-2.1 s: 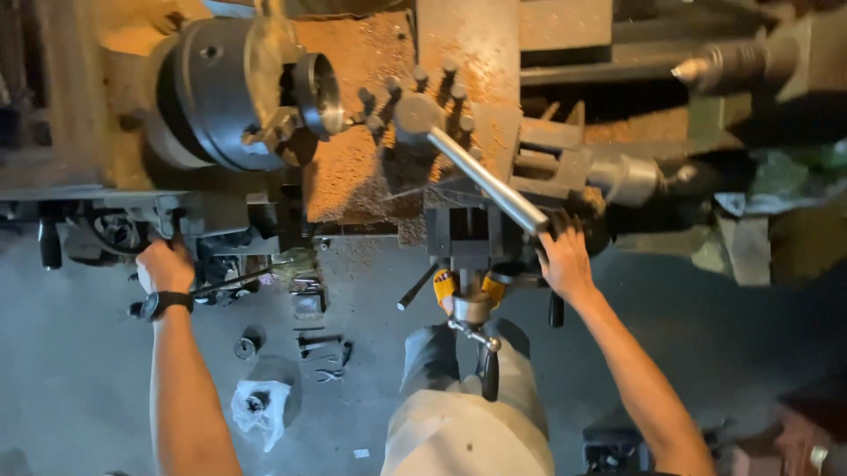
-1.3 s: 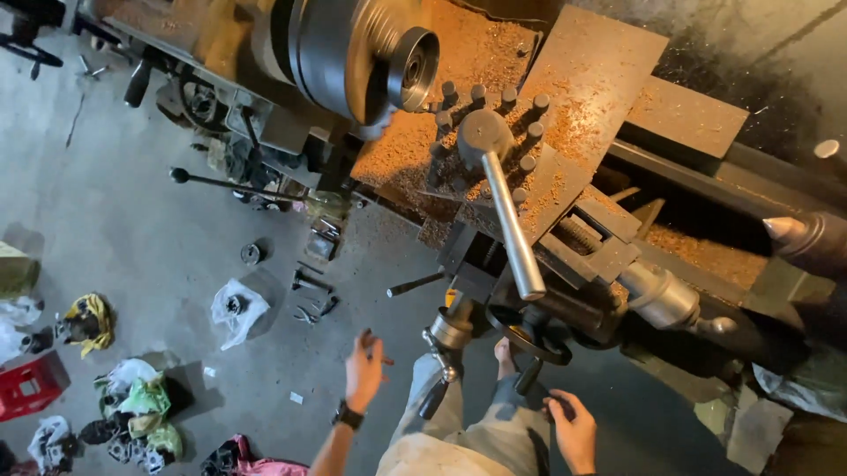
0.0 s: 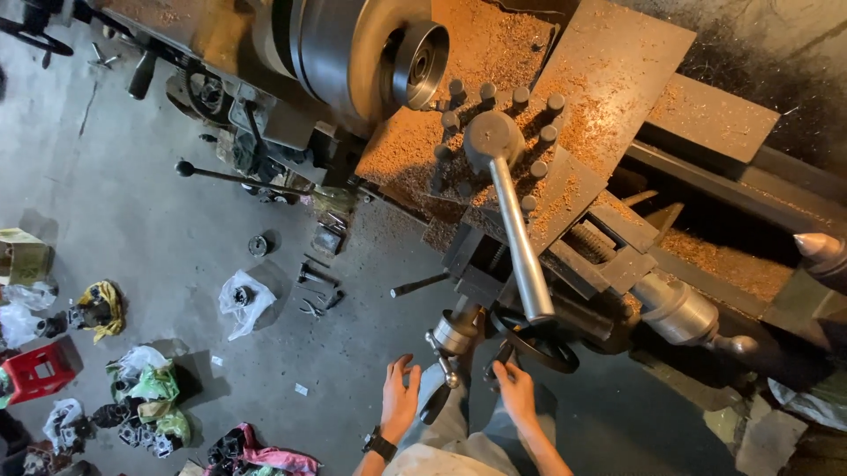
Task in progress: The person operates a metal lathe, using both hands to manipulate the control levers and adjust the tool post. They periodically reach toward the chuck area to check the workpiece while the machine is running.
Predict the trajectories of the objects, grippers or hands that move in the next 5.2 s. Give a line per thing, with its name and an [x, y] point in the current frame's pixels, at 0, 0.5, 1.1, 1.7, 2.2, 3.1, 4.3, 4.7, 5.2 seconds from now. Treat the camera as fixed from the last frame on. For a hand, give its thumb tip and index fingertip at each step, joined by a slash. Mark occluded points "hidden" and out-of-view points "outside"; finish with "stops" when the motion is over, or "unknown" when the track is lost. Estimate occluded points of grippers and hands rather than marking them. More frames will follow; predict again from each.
black carriage handwheel: [535, 340] [529, 338] [533, 342] [539, 363] stops
left hand: [416, 366]/[412, 356] [450, 358]/[427, 333] [467, 352]/[443, 325] [534, 368]/[519, 373] [538, 348]/[512, 350] [548, 356]/[524, 361] [537, 352]/[498, 329] [519, 336]/[510, 337] [519, 339]/[496, 333]
right hand: [496, 364]/[489, 375] [498, 333]/[512, 330] [575, 368]/[573, 356] [546, 371]/[563, 360] [538, 374]/[557, 379] [537, 368]/[550, 379] [532, 367]/[548, 374] [558, 382]/[570, 374] [544, 375]/[565, 370]

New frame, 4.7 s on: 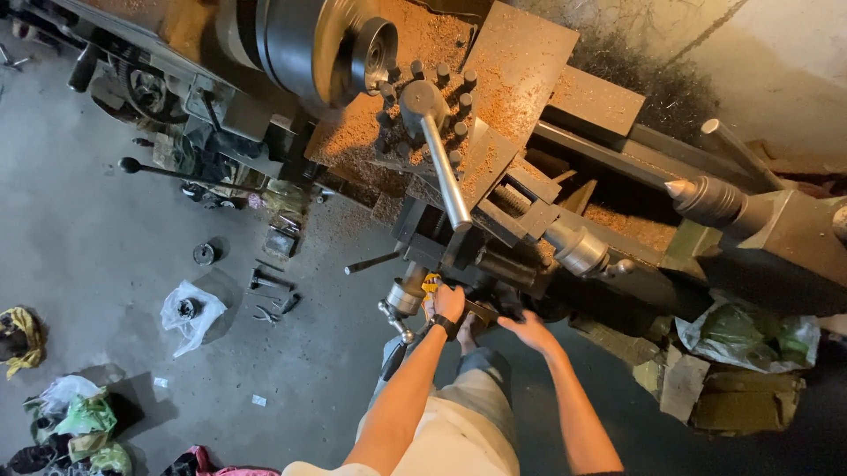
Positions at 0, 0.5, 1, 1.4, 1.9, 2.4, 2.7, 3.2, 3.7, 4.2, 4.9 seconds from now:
black carriage handwheel: [478, 303] [475, 301] [475, 301] [478, 304] [462, 299] [455, 295] [452, 293] stops
left hand: [460, 289]/[453, 292] [458, 287]/[440, 287] [464, 293]/[438, 284] [452, 281]/[440, 284] [441, 311]/[435, 290] [378, 303]/[360, 288] [389, 306]/[368, 302] [399, 312]/[371, 302] [404, 310]/[372, 300] stops
right hand: [492, 317]/[503, 314] [481, 314]/[500, 313] [476, 313]/[491, 313] [485, 314]/[501, 314] [466, 309]/[477, 311] [452, 303]/[471, 307] [444, 299]/[467, 306] [434, 298]/[460, 306] stops

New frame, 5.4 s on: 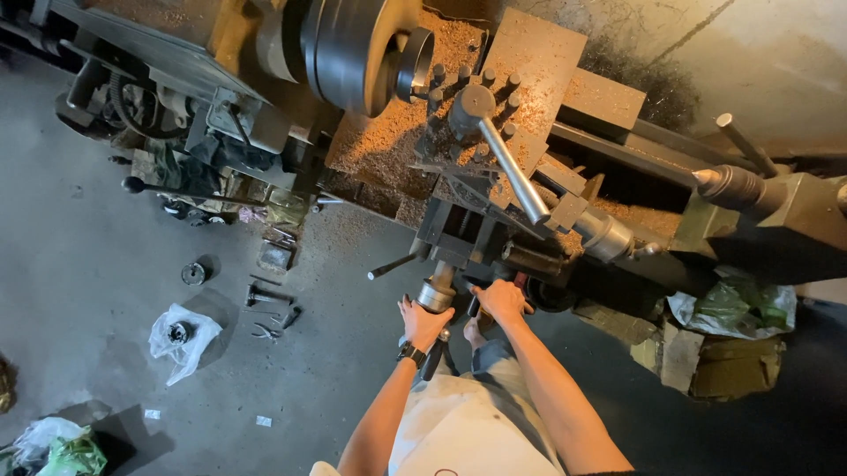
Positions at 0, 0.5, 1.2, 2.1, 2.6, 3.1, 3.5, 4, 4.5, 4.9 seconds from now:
black carriage handwheel: [491, 288] [490, 288] [491, 290] [502, 299] [508, 299] [505, 299] [503, 297] [505, 302] [508, 303] [500, 297]
left hand: [459, 308]/[415, 300] [458, 310]/[415, 302] [461, 308]/[417, 300] [500, 307]/[495, 294] [508, 306]/[500, 298] [518, 310]/[509, 304] [524, 314]/[516, 308] [513, 312]/[499, 301] [515, 313]/[503, 304] [521, 316]/[509, 307]
right hand: [475, 289]/[497, 294] [475, 287]/[494, 291] [502, 289]/[516, 302] [533, 307]/[535, 304] [534, 305]/[536, 303] [536, 304]/[536, 310] [528, 303]/[530, 310] [530, 307]/[530, 309] [523, 305]/[528, 298] [528, 303]/[533, 314]

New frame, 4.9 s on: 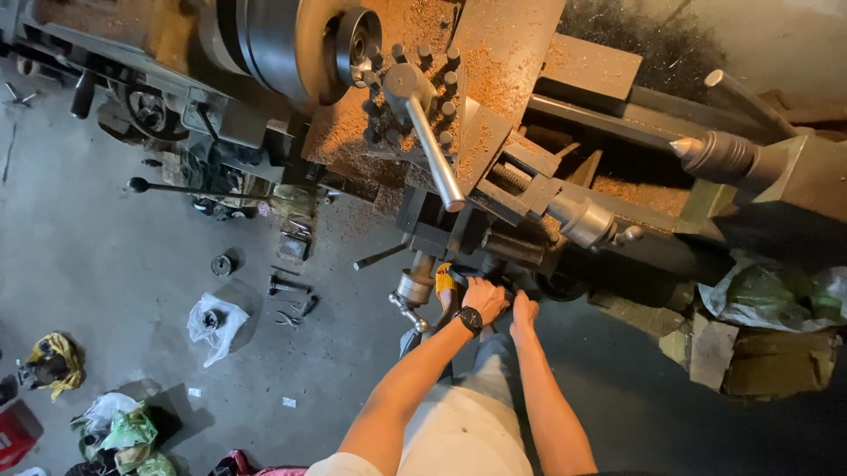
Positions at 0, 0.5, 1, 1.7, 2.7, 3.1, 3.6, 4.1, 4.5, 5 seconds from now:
left hand: [505, 303]/[493, 293] [505, 306]/[498, 292] [489, 298]/[477, 287] [500, 300]/[488, 291] [488, 299]/[474, 285] [491, 300]/[479, 289] [502, 301]/[488, 290] [502, 302]/[493, 291] [485, 294]/[475, 285] [492, 298]/[485, 290]

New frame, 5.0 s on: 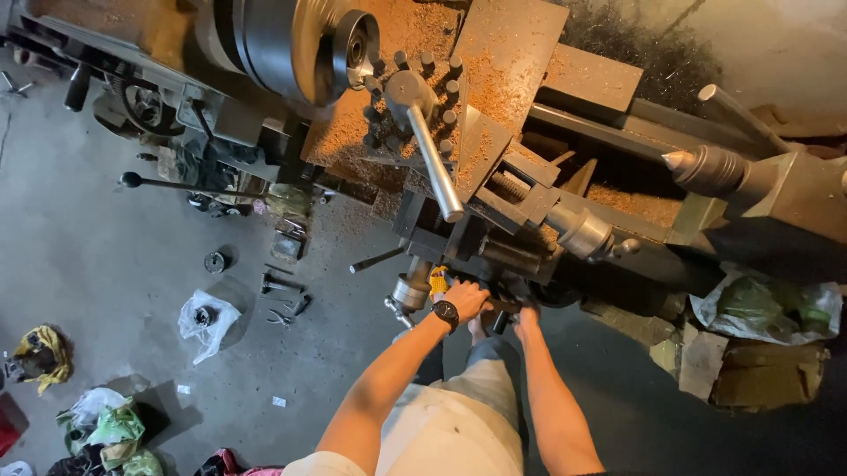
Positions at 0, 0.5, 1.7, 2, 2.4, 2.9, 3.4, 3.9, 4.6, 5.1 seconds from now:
black carriage handwheel: [488, 295] [482, 289] [487, 297] [490, 297] [488, 293] [488, 290] [485, 292] [473, 285] [472, 282] [486, 292]
left hand: [492, 307]/[484, 298] [499, 308]/[490, 301] [489, 306]/[475, 294] [496, 309]/[483, 297] [504, 312]/[487, 300] [509, 310]/[497, 300] [509, 313]/[505, 303] [389, 302]/[372, 275] [397, 308]/[396, 295] [399, 305]/[388, 294]
right hand: [520, 292]/[517, 299] [509, 299]/[517, 308] [519, 293]/[516, 294] [524, 294]/[520, 297] [518, 300]/[522, 310] [514, 300]/[521, 308] [507, 288]/[512, 301] [476, 297]/[496, 298] [487, 283]/[497, 293] [526, 304]/[517, 311]

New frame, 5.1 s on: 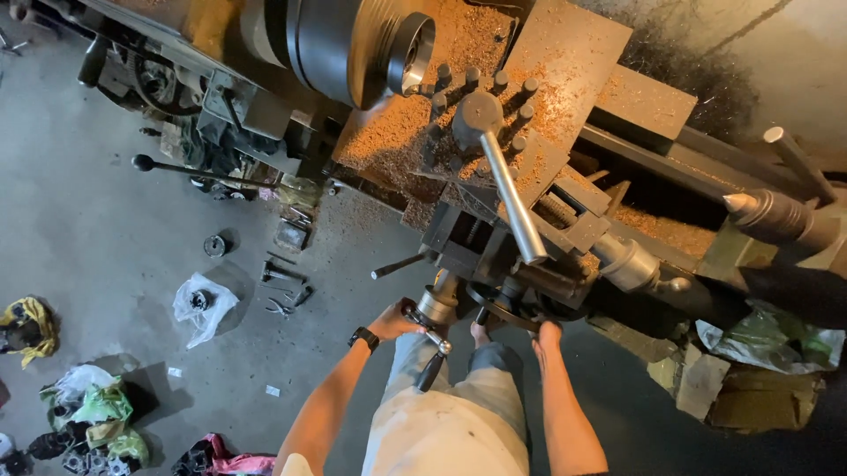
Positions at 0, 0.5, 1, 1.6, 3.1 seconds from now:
left hand: [433, 329]/[419, 313] [433, 330]/[414, 308] [436, 336]/[409, 313] [402, 324]/[386, 294] [312, 357]/[308, 358]
right hand: [546, 325]/[536, 330] [540, 323]/[534, 320] [539, 324]/[529, 321] [527, 327]/[526, 323] [499, 319]/[501, 329]

